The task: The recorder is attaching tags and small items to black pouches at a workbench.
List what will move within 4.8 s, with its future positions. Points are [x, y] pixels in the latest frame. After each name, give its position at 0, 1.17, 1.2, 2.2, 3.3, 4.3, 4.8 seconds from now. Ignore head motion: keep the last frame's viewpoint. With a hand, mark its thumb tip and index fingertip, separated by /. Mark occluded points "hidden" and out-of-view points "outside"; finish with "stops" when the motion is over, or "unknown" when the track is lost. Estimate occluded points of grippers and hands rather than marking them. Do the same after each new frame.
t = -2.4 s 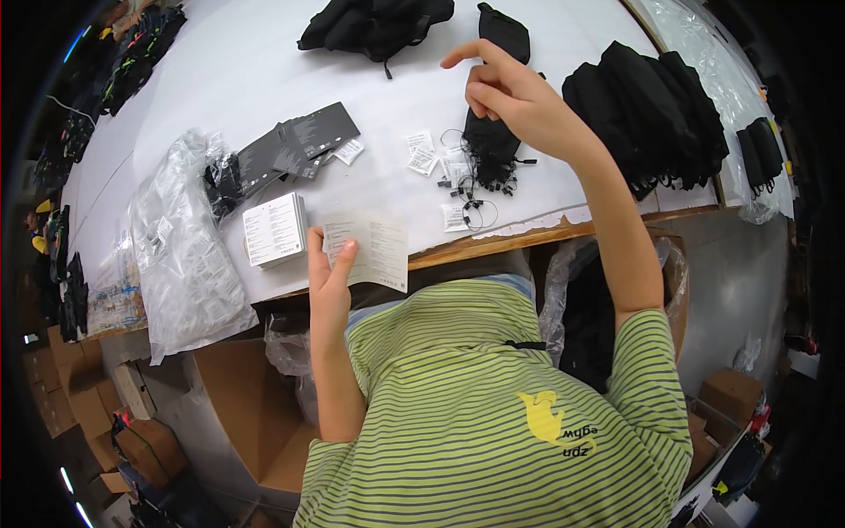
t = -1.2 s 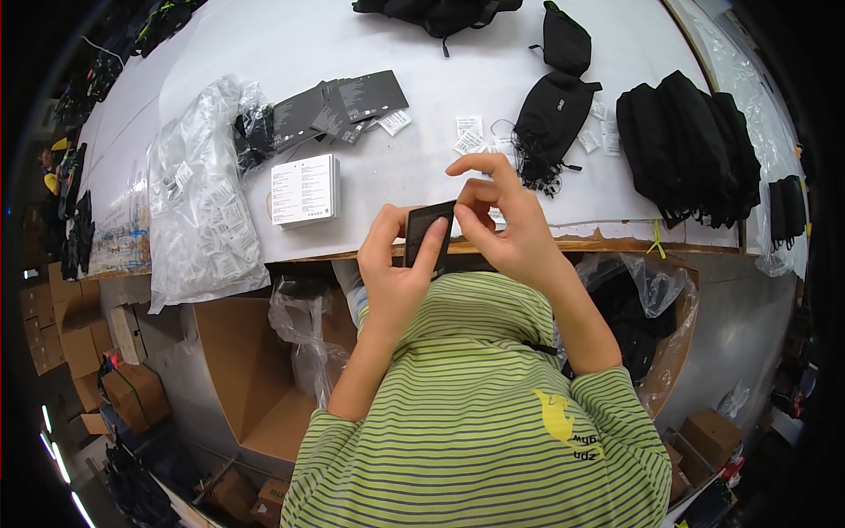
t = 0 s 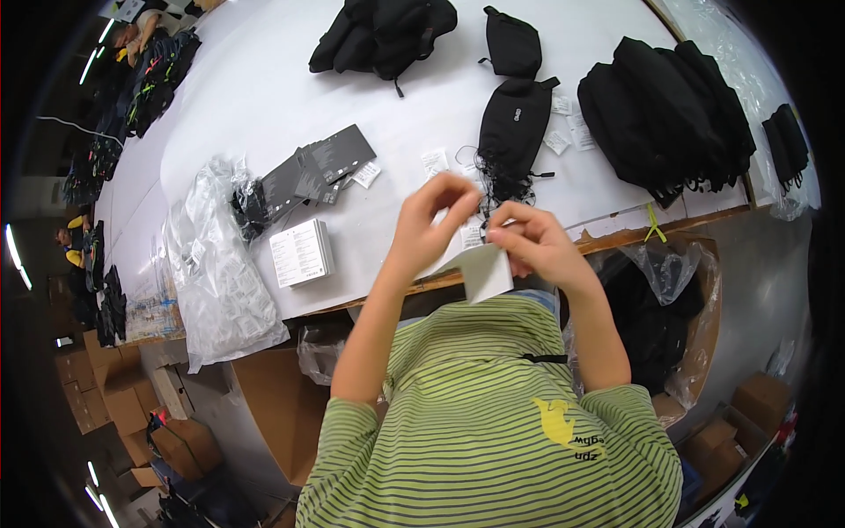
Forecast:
folded gray and white hang tag: [475, 271] [486, 288] [481, 290] [419, 298] [445, 251] [489, 350] [517, 338]
black tag string: [485, 211] [480, 260] [474, 263] [416, 283] [434, 296] hidden hidden
black zipper pouch: [514, 125] [421, 207] [422, 210] [389, 233] [399, 233] [422, 287] [421, 302]
left hand: [472, 194]/[470, 194] [444, 283]/[452, 265] [443, 284]/[447, 267] [367, 297]/[367, 295] [438, 298]/[431, 286] [409, 292]/[410, 270] [411, 309]/[413, 295]
right hand: [492, 234]/[491, 241] [506, 263]/[507, 260] [498, 266]/[500, 264] [454, 279]/[457, 267] [439, 298]/[437, 290] [448, 280]/[454, 273] [449, 287]/[455, 280]

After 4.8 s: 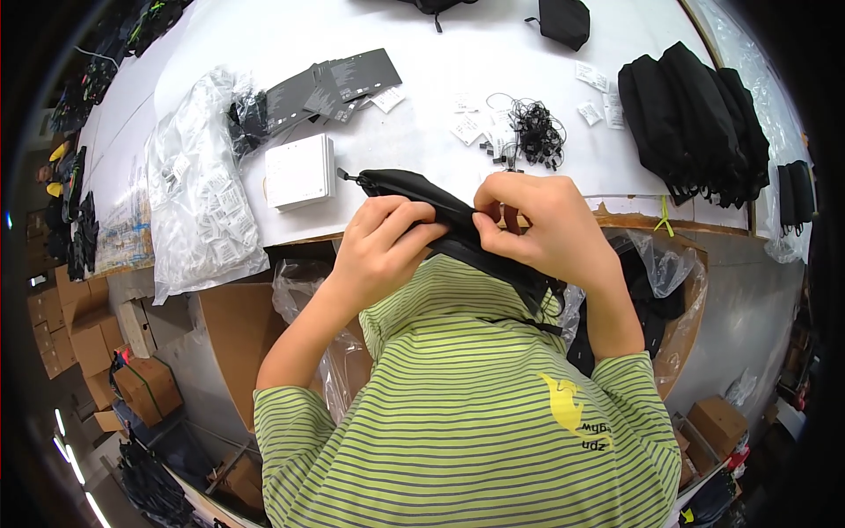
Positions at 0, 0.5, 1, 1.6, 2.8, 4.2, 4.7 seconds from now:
folded gray and white hang tag: [544, 290] [543, 253] [540, 222] [556, 153] hidden hidden hidden
black tag string: hidden hidden [497, 197] [545, 232] hidden hidden hidden
black zipper pouch: [452, 231] [448, 250] [388, 209] [443, 299] [457, 263] [439, 202] [461, 225]
left hand: [426, 242]/[435, 226] [415, 296]/[429, 277] [378, 257]/[366, 242] [430, 329]/[413, 312] [465, 135]/[444, 120] [442, 201]/[435, 164] [468, 212]/[467, 185]
right hand: [483, 221]/[492, 214] [474, 224]/[465, 195] [512, 247]/[505, 201] [559, 161]/[539, 155] [500, 304]/[512, 283] [508, 173]/[490, 170] [503, 155]/[514, 148]

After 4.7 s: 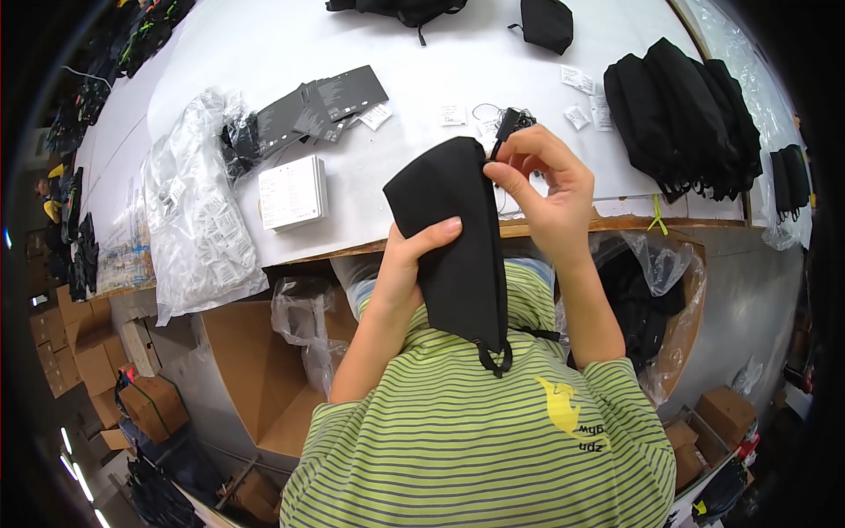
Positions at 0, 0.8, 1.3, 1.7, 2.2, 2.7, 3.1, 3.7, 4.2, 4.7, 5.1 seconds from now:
black zipper pouch: [452, 240] [408, 211] [395, 186] [454, 187] [450, 228] [712, 76] [718, 95] [720, 105] stops
folded gray and white hang tag: [291, 191] [291, 191] [291, 191] [291, 191] [291, 191] [291, 191] [291, 191] [270, 200] [331, 208] [371, 214] [392, 215]
black tag string: hidden hidden hidden hidden hidden hidden hidden [515, 194] [553, 137] [485, 79] [425, 193]
left hand: [456, 227]/[456, 200] [393, 185]/[413, 172] [350, 169]/[377, 157] [360, 207]/[313, 174] [382, 212]/[372, 204] [259, 199]/[224, 178] [280, 213]/[249, 206] [267, 215]/[243, 206] [340, 218]/[305, 196] [380, 209]/[376, 207] [403, 216]/[392, 195]
right hand: [487, 170]/[497, 162] [459, 269]/[466, 258] [476, 244]/[476, 212] [495, 223]/[487, 179] [529, 230]/[514, 204] [766, 148]/[776, 135] [720, 119]/[724, 103] [524, 198]/[530, 191] [560, 126]/[556, 128] [489, 72]/[477, 84] [429, 199]/[436, 195]

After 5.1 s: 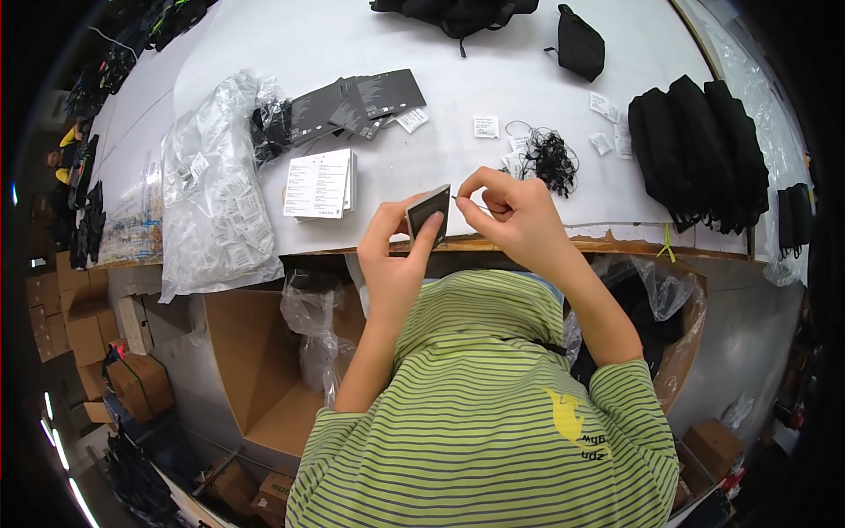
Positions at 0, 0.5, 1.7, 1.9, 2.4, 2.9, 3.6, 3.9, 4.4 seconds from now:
folded gray and white hang tag: [428, 216] [440, 223] [512, 249] [545, 223] [525, 226] [523, 220] [519, 232] [544, 250] [515, 257]
black tag string: [461, 199] [468, 205] [510, 194] hidden hidden hidden [525, 202] [553, 226] [537, 238]
bunch of black pouches: [453, 15] [453, 15] [453, 15] [453, 15] outside [481, 68] [469, 89] stops
black zipper pouch: hidden hidden hidden hidden hidden [552, 127] [552, 140] [557, 168] [563, 184]
left hand: [437, 219]/[428, 197] [444, 227]/[443, 203] [504, 176]/[499, 181] [496, 56]/[472, 64] [448, 5]/[405, 29] [435, 95]/[415, 98] [504, 190]/[494, 175] [515, 204]/[520, 197] [519, 238]/[523, 226]
right hand: [464, 205]/[470, 202] [469, 214]/[476, 211] [518, 221]/[514, 224] [554, 191]/[547, 200] [536, 201]/[532, 208] [543, 199]/[537, 206] [529, 218]/[528, 219] [556, 239]/[557, 234] [538, 247]/[543, 237]

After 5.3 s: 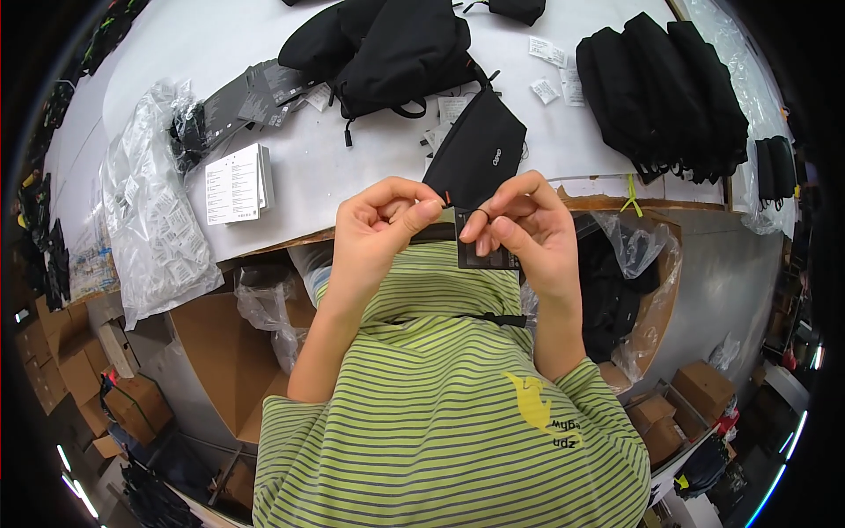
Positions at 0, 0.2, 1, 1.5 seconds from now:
folded gray and white hang tag: [486, 244] [468, 227] [460, 242] [462, 243]
left hand: [432, 205]/[433, 205] [433, 208]/[432, 209] [442, 216]/[438, 220] [447, 219]/[442, 223]
right hand: [494, 225]/[497, 204] [492, 213]/[494, 196] [458, 220]/[471, 199] [458, 223]/[474, 203]

